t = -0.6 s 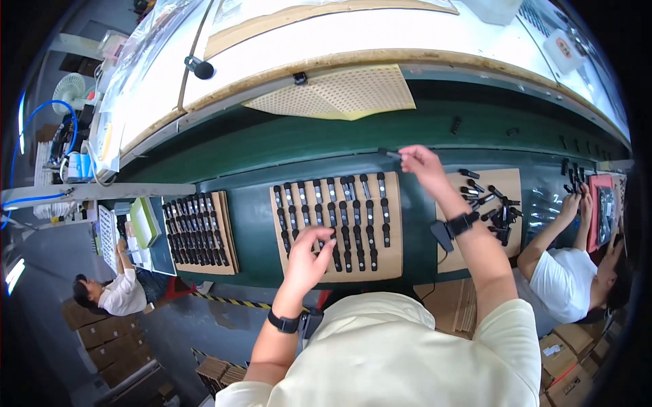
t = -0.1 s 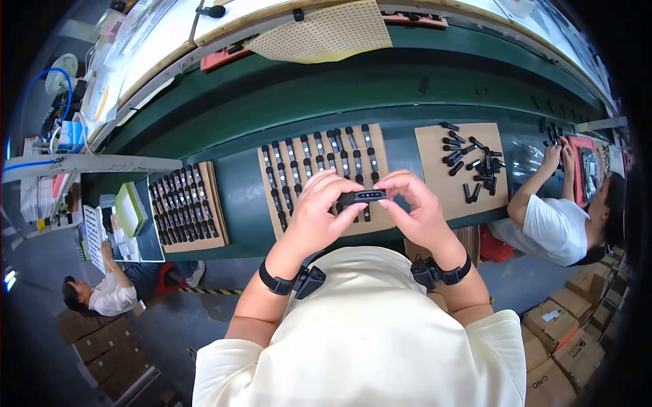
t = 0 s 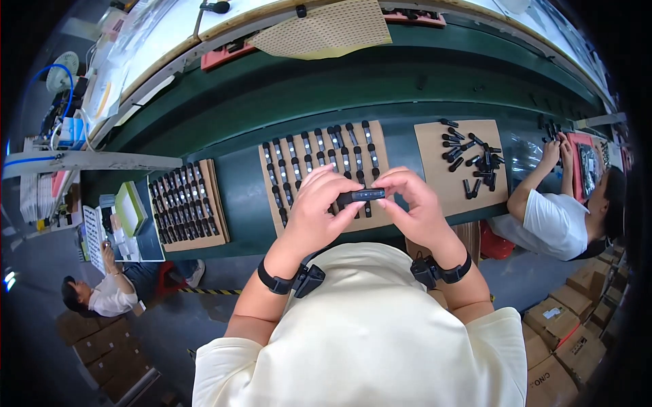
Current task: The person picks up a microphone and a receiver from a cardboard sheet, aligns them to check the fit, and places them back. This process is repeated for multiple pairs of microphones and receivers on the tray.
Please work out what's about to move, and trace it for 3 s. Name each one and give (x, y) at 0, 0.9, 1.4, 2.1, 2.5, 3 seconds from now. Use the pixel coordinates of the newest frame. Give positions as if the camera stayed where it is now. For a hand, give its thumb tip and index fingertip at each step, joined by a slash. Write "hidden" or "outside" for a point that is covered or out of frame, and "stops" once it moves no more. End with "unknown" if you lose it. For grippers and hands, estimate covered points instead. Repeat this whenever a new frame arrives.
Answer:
small black microphone: (362, 195) (390, 206) (382, 203) stops
brown cardboard sheets: hidden hidden hidden (451, 254) (445, 254) (414, 265)
left hand: (360, 208)/(359, 189) (361, 221)/(366, 210) (355, 216)/(359, 206) (336, 194)/(337, 186) (337, 191)/(340, 185) (329, 193)/(332, 186)
right hand: (381, 203)/(379, 185) (389, 209)/(389, 202) (384, 220)/(382, 214) (441, 265)/(450, 259) (443, 267)/(454, 264) (427, 276)/(428, 281)

